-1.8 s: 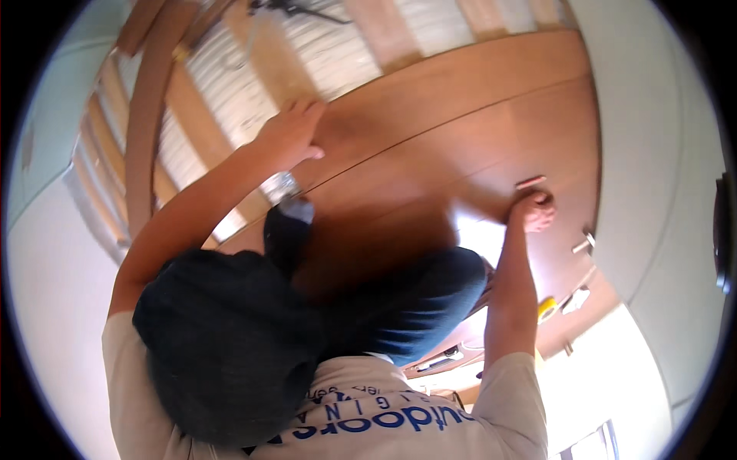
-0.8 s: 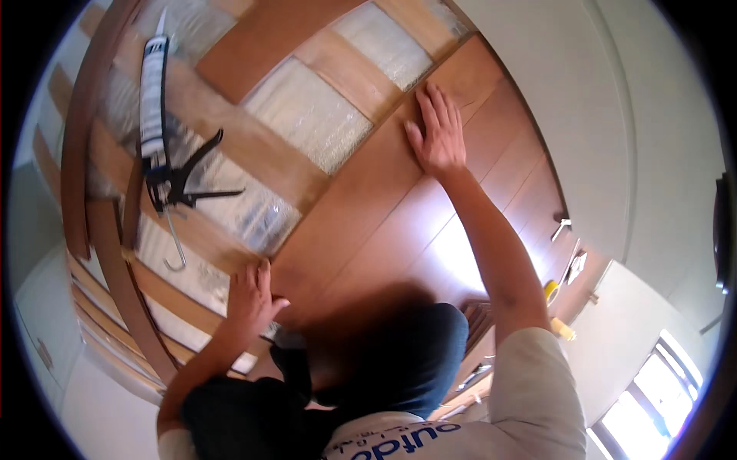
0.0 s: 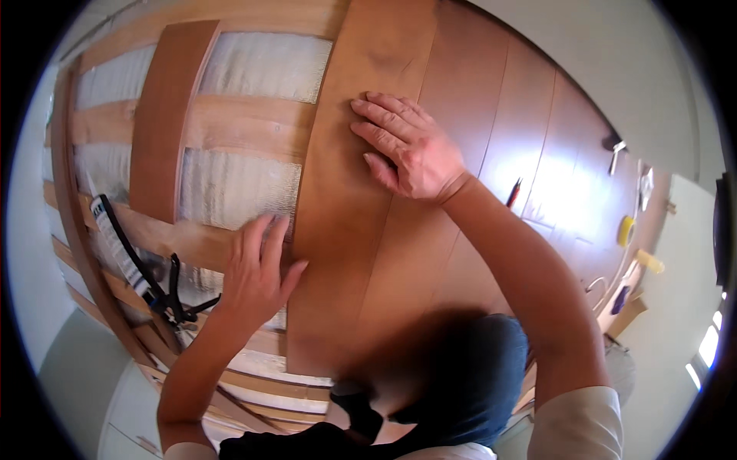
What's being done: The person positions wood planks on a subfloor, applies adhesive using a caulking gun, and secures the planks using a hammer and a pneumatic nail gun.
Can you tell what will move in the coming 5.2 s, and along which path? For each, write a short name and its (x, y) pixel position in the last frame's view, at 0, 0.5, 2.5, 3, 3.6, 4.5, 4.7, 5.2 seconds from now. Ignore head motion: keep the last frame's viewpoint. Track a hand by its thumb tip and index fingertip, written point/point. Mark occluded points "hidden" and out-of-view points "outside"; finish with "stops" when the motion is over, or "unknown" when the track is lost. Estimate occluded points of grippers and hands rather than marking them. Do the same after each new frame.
long brown floor plank: (346, 190) (354, 177) (347, 283) (333, 282) (334, 261) stops
left hand: (297, 264)/(282, 215) (320, 221)/(290, 172) (310, 294)/(296, 276) (294, 298)/(292, 290) (273, 297)/(268, 284) outside/(285, 451) outside/(338, 456) outside
right hand: (374, 152)/(363, 123) (376, 150)/(362, 126) (241, 188)/(210, 184) (443, 274)/(429, 254) (449, 289)/(440, 271) (553, 332)/(561, 321) (576, 330)/(591, 325) (557, 323)/(567, 318)

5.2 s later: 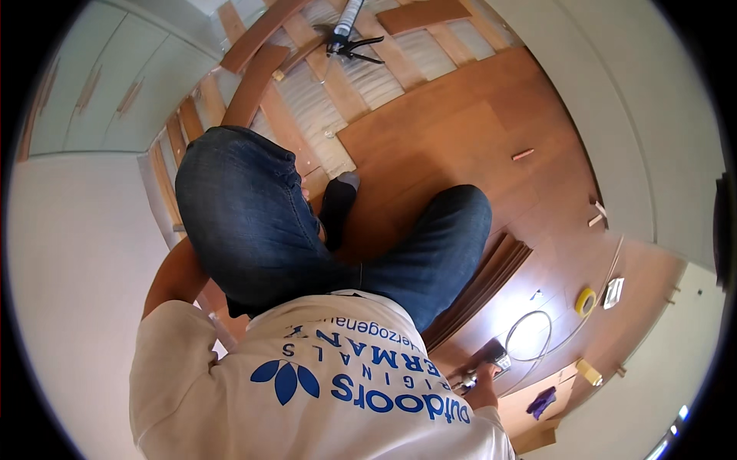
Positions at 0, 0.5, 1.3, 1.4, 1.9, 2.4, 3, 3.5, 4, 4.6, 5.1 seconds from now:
pneumatic nail gun: (488, 366) (561, 340) (322, 76) (319, 76) (315, 75) (332, 71) (328, 71) (325, 61) (320, 74) (373, 48) (371, 45)
left hand: (268, 272)/(281, 262) (304, 221)/(318, 215) (368, 169)/(373, 147) (366, 171)/(371, 146) (360, 169)/(368, 149) (364, 173)/(369, 149) (362, 170)/(369, 150) (364, 171)/(369, 150) (363, 175)/(369, 149) (409, 146)/(418, 136) (413, 141)/(413, 142)
right hand: (487, 358)/(496, 364) (563, 336)/(573, 337) (371, 120)/(375, 114) (368, 121)/(371, 115) (363, 118)/(369, 119) (378, 116)/(384, 116) (373, 116)/(377, 117) (374, 109)/(378, 109) (363, 118)/(368, 120) (430, 80)/(430, 80) (427, 77)/(425, 81)

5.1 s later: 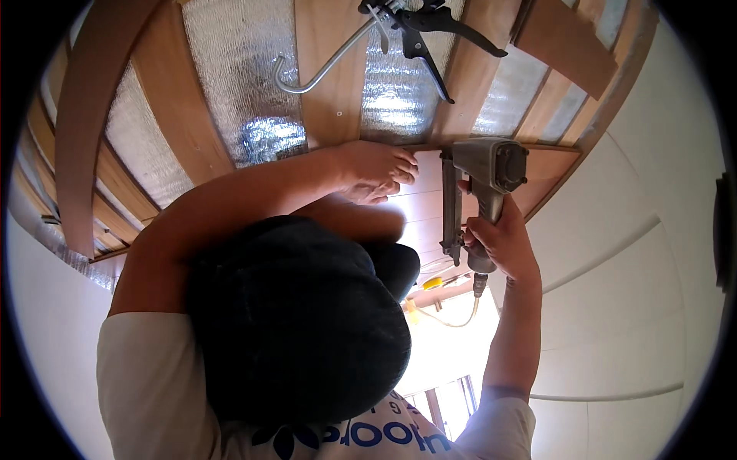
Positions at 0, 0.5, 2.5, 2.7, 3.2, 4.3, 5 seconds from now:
pneumatic nail gun: (484, 182) (495, 183) (391, 291) (394, 290) (401, 286) (549, 181) (554, 174)
left hand: (387, 198)/(385, 185) (392, 194)/(385, 184) (361, 300)/(357, 303) (390, 262)/(380, 255) (532, 49)/(559, 28) (474, 187)/(469, 187) (476, 190)/(473, 187)
right hand: (474, 220)/(469, 184) (486, 219)/(480, 189) (389, 296)/(385, 295) (387, 297)/(384, 296) (391, 295)/(385, 294) (545, 209)/(542, 181) (551, 200)/(546, 176)

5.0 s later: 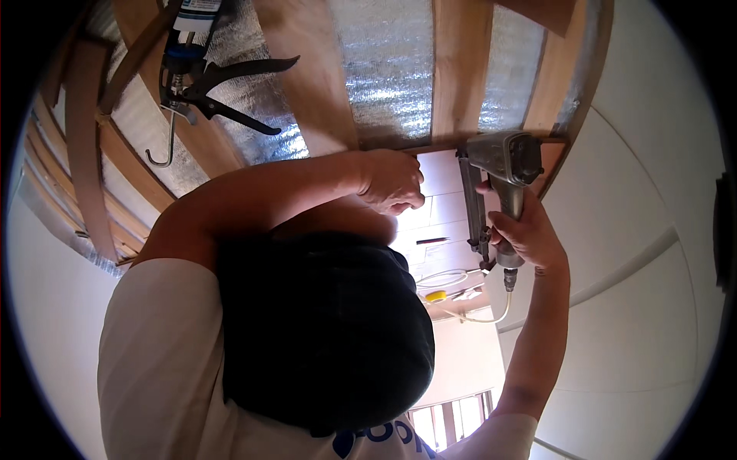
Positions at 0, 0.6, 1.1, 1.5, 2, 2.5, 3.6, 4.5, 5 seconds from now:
pneumatic nail gun: (499, 178) (570, 191) (566, 174) (573, 169) (584, 174) (574, 177) (477, 247) (475, 256) (475, 256)
left hand: (405, 206)/(404, 203) (413, 203)/(417, 204) (469, 190)/(461, 184) (470, 189)/(462, 183) (467, 190)/(458, 184) (469, 188)/(460, 181) (270, 128)/(276, 122) (140, 28)/(125, 8) (129, 104)/(109, 83)
right hand: (491, 215)/(490, 182) (555, 226)/(559, 202) (561, 206)/(557, 178) (568, 203)/(564, 174) (577, 204)/(574, 175) (559, 211)/(559, 188) (462, 239)/(483, 241) (435, 241)/(452, 230) (435, 256)/(442, 250)

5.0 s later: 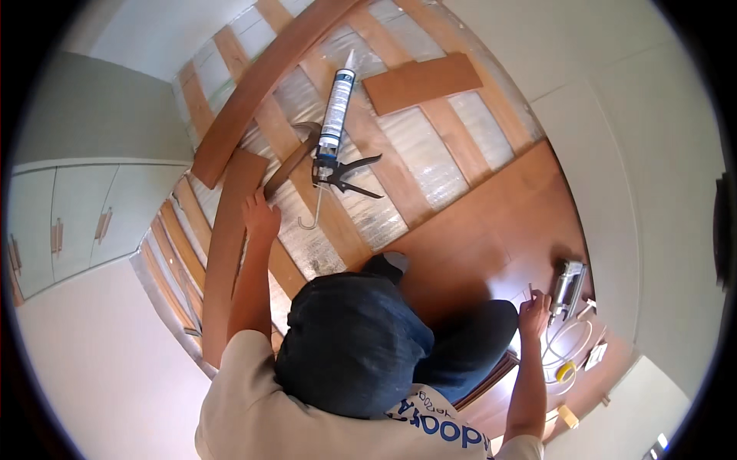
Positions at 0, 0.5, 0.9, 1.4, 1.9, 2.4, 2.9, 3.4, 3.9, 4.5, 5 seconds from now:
red pencil: (531, 292) hidden hidden hidden (547, 297) (515, 342) (513, 332) (513, 338) stops
metal try square: hidden (184, 300) (196, 285) (192, 288) (173, 256) (426, 181) (493, 266) (505, 240) (496, 225) stops
left hand: (279, 200)/(267, 181) (224, 233)/(217, 228) (210, 261)/(204, 260) (199, 295)/(197, 298) (175, 270)/(174, 268) (359, 154)/(380, 137) (469, 247)/(491, 245) (478, 235)/(499, 223) (455, 209)/(456, 189) (448, 208)/(463, 196) (448, 210)/(463, 198)
right hand: (532, 302)/(535, 294) (520, 330)/(525, 321) (596, 290)/(599, 285) (581, 262)/(582, 259) (548, 290)/(549, 285) (514, 343)/(517, 338) (514, 332)/(515, 328) (511, 338)/(513, 333) stops

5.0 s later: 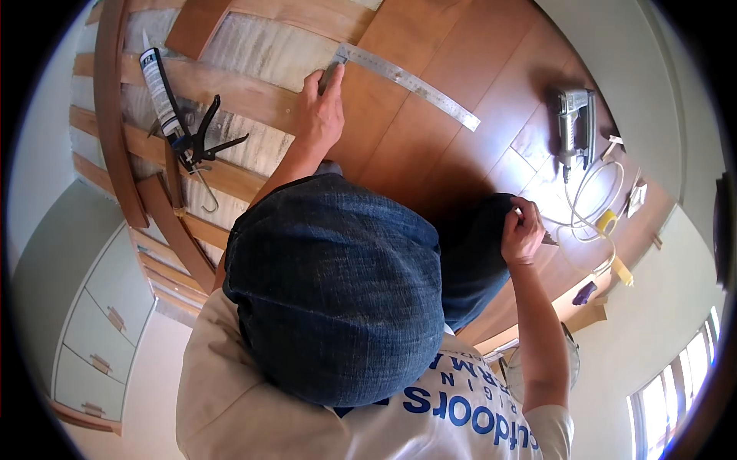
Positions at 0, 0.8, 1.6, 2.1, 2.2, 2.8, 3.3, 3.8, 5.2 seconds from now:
short brown plank offcut: (199, 21) (199, 21) (199, 21) (199, 21) (199, 21) (199, 21) (199, 21) outside outside
red pencil: (517, 212) (436, 79) (389, 58) (389, 60) (394, 61) (424, 79) (520, 50) stops
metal try square: (405, 79) (384, 64) (366, 60) (365, 59) (365, 59) (368, 87) (410, 133) stops
left hand: (337, 93)/(343, 68) (340, 97)/(345, 67) (345, 100)/(347, 68) (343, 99)/(347, 69) (343, 101)/(346, 70) (333, 120)/(322, 89) (231, 14)/outside (273, 27)/outside outside
right hand: (516, 211)/(514, 201) (415, 72)/(409, 73) (375, 55)/(381, 51) (377, 56)/(381, 54) (377, 58)/(382, 56) (409, 109)/(407, 90) (498, 62)/(502, 41) (498, 66)/(504, 48) (499, 66)/(507, 50)

